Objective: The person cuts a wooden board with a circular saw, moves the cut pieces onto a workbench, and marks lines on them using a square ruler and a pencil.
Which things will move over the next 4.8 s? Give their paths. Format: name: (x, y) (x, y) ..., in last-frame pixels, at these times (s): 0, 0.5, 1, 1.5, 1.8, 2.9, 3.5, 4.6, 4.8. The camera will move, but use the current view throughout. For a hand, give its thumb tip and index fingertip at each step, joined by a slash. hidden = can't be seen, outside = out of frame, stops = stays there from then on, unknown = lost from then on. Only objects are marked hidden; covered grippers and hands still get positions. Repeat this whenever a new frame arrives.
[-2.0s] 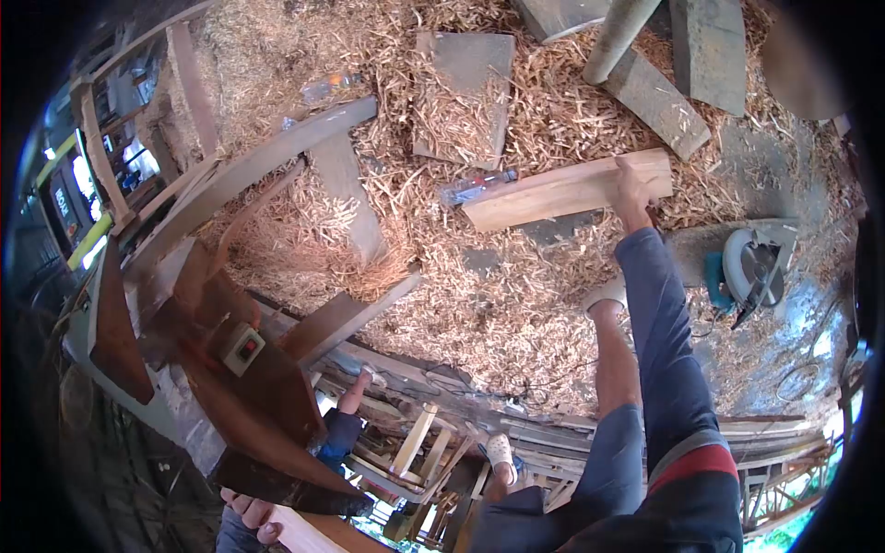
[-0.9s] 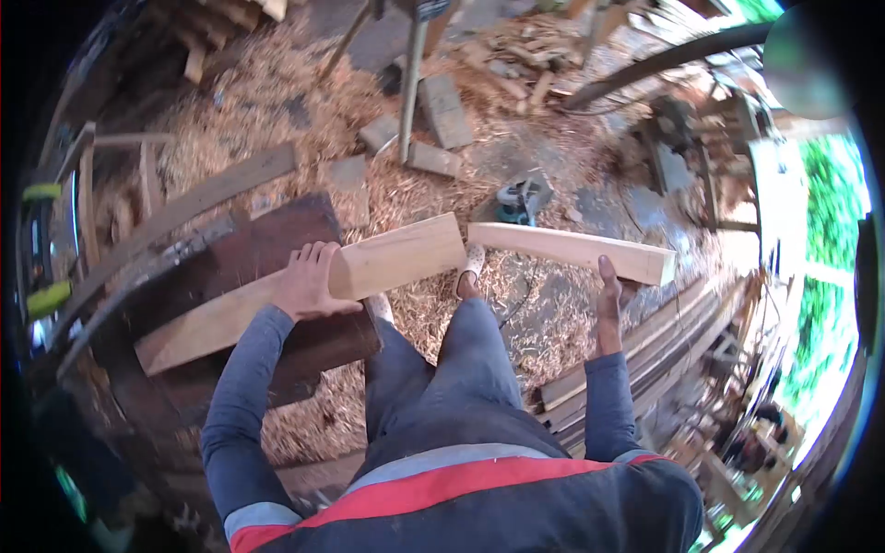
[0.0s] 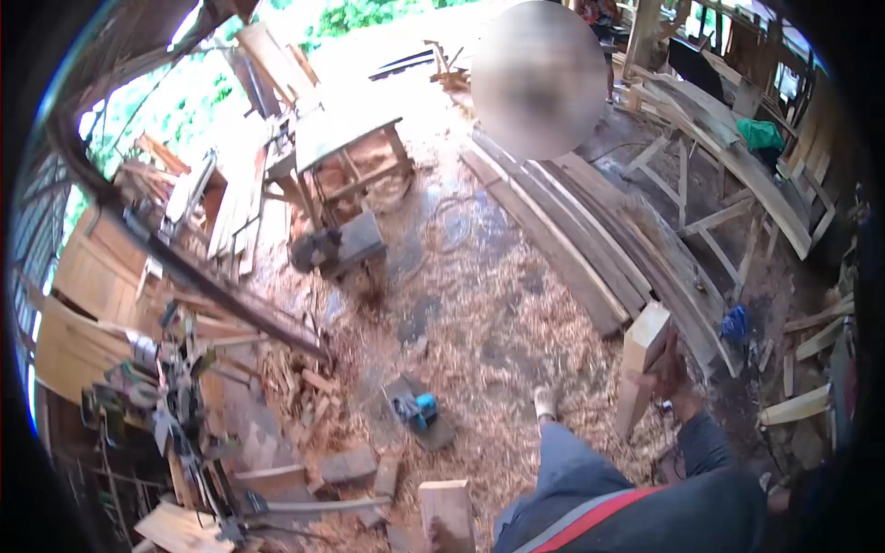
long wooden plank with a slanted end: (447, 525) (429, 346) (391, 202) (398, 90) (393, 69) (459, 5) (484, 32) (467, 33) (467, 33)
short wooden plank: (640, 371) (627, 224) (562, 130) (513, 84) (507, 59) (501, 53) (472, 48) (472, 41) (473, 38)
left hand: (443, 509)/(444, 503) (441, 303)/(443, 313) (384, 162)/(388, 176) (390, 65)/(388, 71) (383, 45)/(371, 47) outside (485, 29)/(491, 27) (459, 24)/(466, 26) (449, 31)/(460, 29)
right hand: (632, 378)/(672, 318) (623, 233)/(642, 204) (556, 130)/(573, 122) (512, 83)/(527, 75) (505, 60)/(518, 54) (503, 50)/(515, 48) (471, 40)/(468, 40) (480, 30)/(484, 35) (481, 32)/(485, 36)

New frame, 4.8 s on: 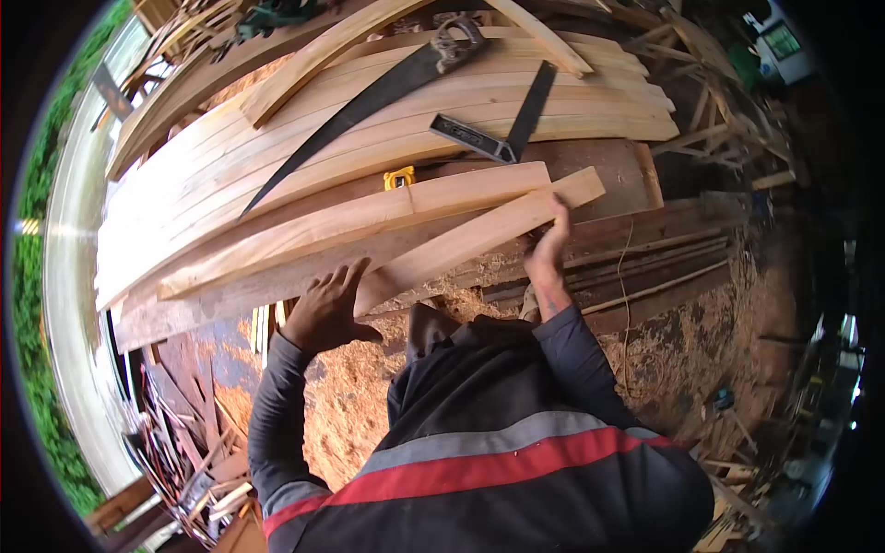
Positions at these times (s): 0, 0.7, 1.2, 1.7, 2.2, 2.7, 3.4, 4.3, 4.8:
short wooden plank: (481, 235) (433, 231) (416, 236) (403, 231) (402, 232) (419, 235) (420, 232) (430, 249) (427, 245)
metal L-shaped square ruler: (520, 135) (520, 135) (520, 135) (520, 135) (520, 135) (520, 135) (524, 126) (611, 176) (615, 218)
left hand: (378, 335)/(363, 261) (311, 278)/(293, 242) (326, 278)/(295, 272) (322, 262)/(295, 257) (326, 255)/(301, 248) (329, 277)/(290, 263) (407, 251)/(387, 183) (412, 268)/(405, 211) (412, 264)/(398, 202)
right hand: (560, 200)/(546, 193) (535, 225)/(574, 202) (531, 218)/(548, 194) (524, 225)/(545, 193) (528, 225)/(539, 196) (522, 226)/(530, 206) (522, 116)/(535, 124) (615, 170)/(616, 158) (618, 218)/(617, 208)

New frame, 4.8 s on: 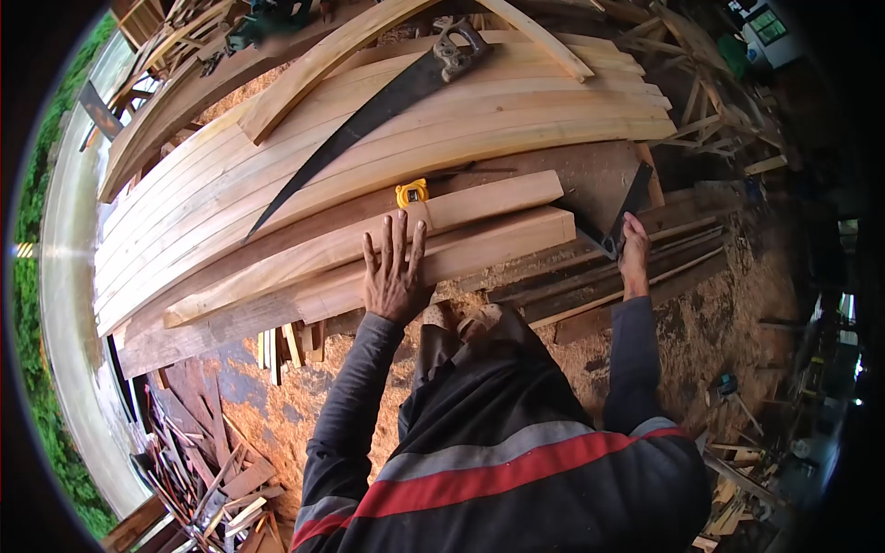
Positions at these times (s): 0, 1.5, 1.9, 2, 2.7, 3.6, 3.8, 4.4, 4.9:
short wooden plank: (442, 259) (430, 245) (422, 254) stops
metal L-shaped square ruler: (622, 221) (615, 235) (656, 225) (621, 224) (540, 203) (533, 212) (540, 219) (550, 228) (544, 210)
pencil: (488, 169) (488, 169) (488, 169) hidden hidden hidden hidden hidden (622, 229)
left hand: (432, 280)/(419, 221) (443, 268)/(419, 200) (534, 242)/(515, 166) (564, 233)/(568, 163) (483, 186)/(482, 151) (480, 211)/(487, 168) (487, 211)/(495, 172) (492, 221)/(499, 177) (471, 191)/(474, 155)
right hand: (625, 220)/(623, 210) (629, 230)/(625, 218) (652, 217)/(643, 224) (621, 207)/(613, 212) unknown

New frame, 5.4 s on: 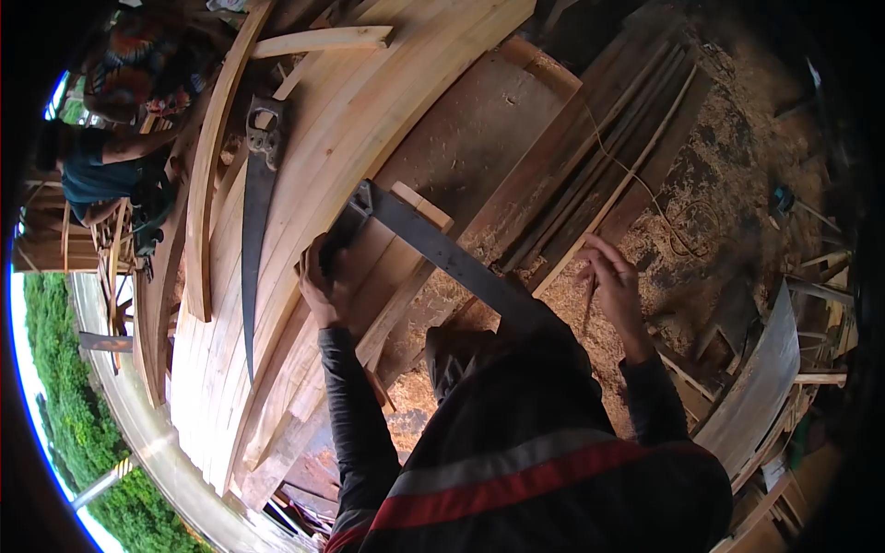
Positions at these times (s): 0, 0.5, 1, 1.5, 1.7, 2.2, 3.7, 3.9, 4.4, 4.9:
metal L-shaped square ruler: (412, 225) (407, 224) (410, 223) (411, 225) (409, 225) (412, 228) (324, 348) (334, 341) (317, 380) (296, 400)
pencil: (589, 297) (496, 187) (455, 196) (431, 192) (446, 205) (453, 195) (431, 435) (448, 415) (405, 461) (375, 477)
left hand: (345, 251)/(323, 236) (340, 252)/(320, 239) (340, 253)/(320, 236) (340, 260)/(321, 238) (344, 250)/(320, 238) (348, 249)/(324, 239) (286, 359)/(268, 350) (289, 357)/(269, 347) (278, 381)/(258, 371) (267, 394)/(248, 385)
right hand: (596, 254)/(585, 237) (469, 177)/(470, 172) (402, 194)/(401, 186) (391, 194)/(387, 190) (405, 205)/(404, 204) (415, 209)/(415, 208) (409, 415)/(422, 402) (424, 400)/(441, 393) (397, 456)/(404, 430) (367, 470)/(378, 452)

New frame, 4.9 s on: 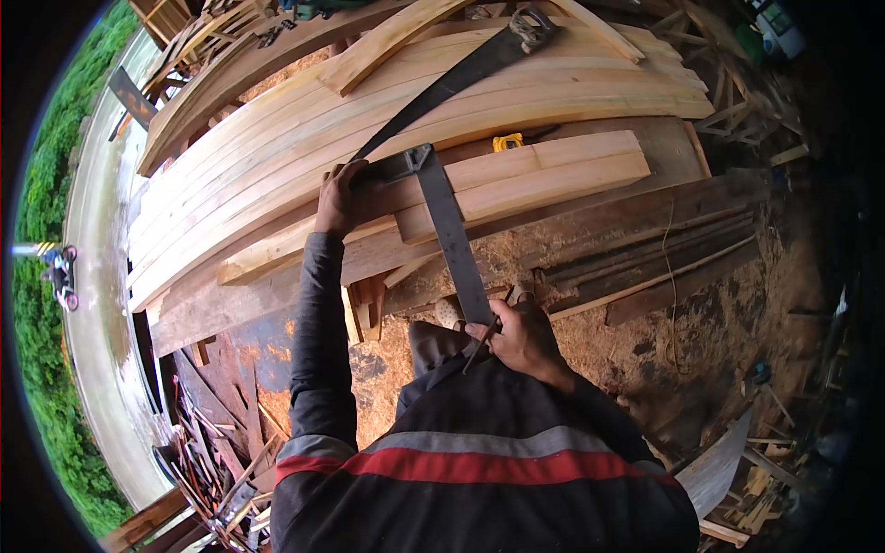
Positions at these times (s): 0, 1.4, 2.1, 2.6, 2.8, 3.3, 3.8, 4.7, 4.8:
metal L-shaped square ruler: (441, 203) (438, 208) (426, 187) (441, 223) (437, 207) (409, 218) (384, 226) (377, 233) (379, 236)
pencil: (487, 336) (474, 285) (419, 237) (421, 200) (463, 207) (472, 340) (442, 347) (430, 339) (430, 338)
left hand: (381, 186)/(367, 162) (381, 183)/(361, 168) (382, 185)/(359, 167) (381, 186)/(359, 168) (383, 185)/(361, 167) (355, 197)/(340, 180) (332, 201)/(315, 189) (309, 191)/(298, 204) (308, 191)/(300, 206)
right hand: (470, 328)/(485, 316) (438, 246)/(435, 217) (407, 216)/(399, 204) (402, 194)/(404, 192) (414, 181)/(412, 171) (449, 320)/(443, 331) (417, 335)/(422, 348) (411, 343)/(421, 343) (412, 342)/(423, 343)

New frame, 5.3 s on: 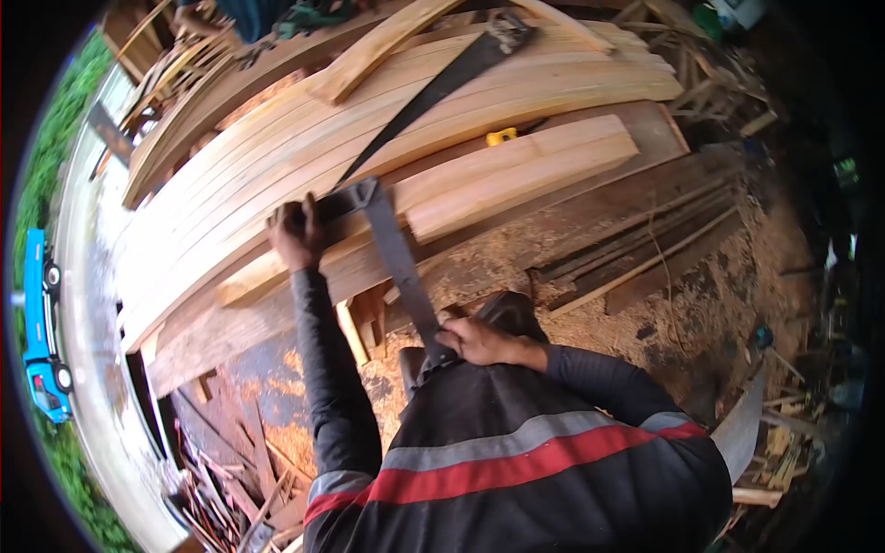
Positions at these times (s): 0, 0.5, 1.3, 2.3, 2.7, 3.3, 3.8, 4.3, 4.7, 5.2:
long wooden plank with a slanted end: (418, 188) (418, 188) (418, 188) (418, 188) (418, 188) (418, 188) (418, 188) (435, 206) (434, 205) (433, 214)
metal L-shaped square ruler: (389, 235) (385, 234) (390, 233) (398, 244) (424, 184) (690, 125) (660, 123) (656, 126) (660, 107) (660, 107)
pencil: (456, 329) (452, 331) (456, 321) (451, 328) (507, 275) hidden hidden hidden hidden hidden
left hand: (309, 196)/(301, 210) (307, 197)/(301, 208) (305, 197)/(300, 211) (305, 198)/(300, 217) (284, 191)/(291, 197) (401, 202)/(392, 203) (327, 241)/(314, 260) (332, 215)/(322, 220) (329, 213)/(323, 233) (332, 232)/(336, 234)
right hand: (437, 337)/(444, 338) (438, 335)/(447, 338) (436, 337)/(443, 334) (433, 337)/(450, 344) (484, 274)/(476, 282) (686, 170)/(679, 178) (644, 149)/(636, 162) (638, 144)/(640, 156) (599, 109)/(605, 126) (614, 110)/(619, 124)

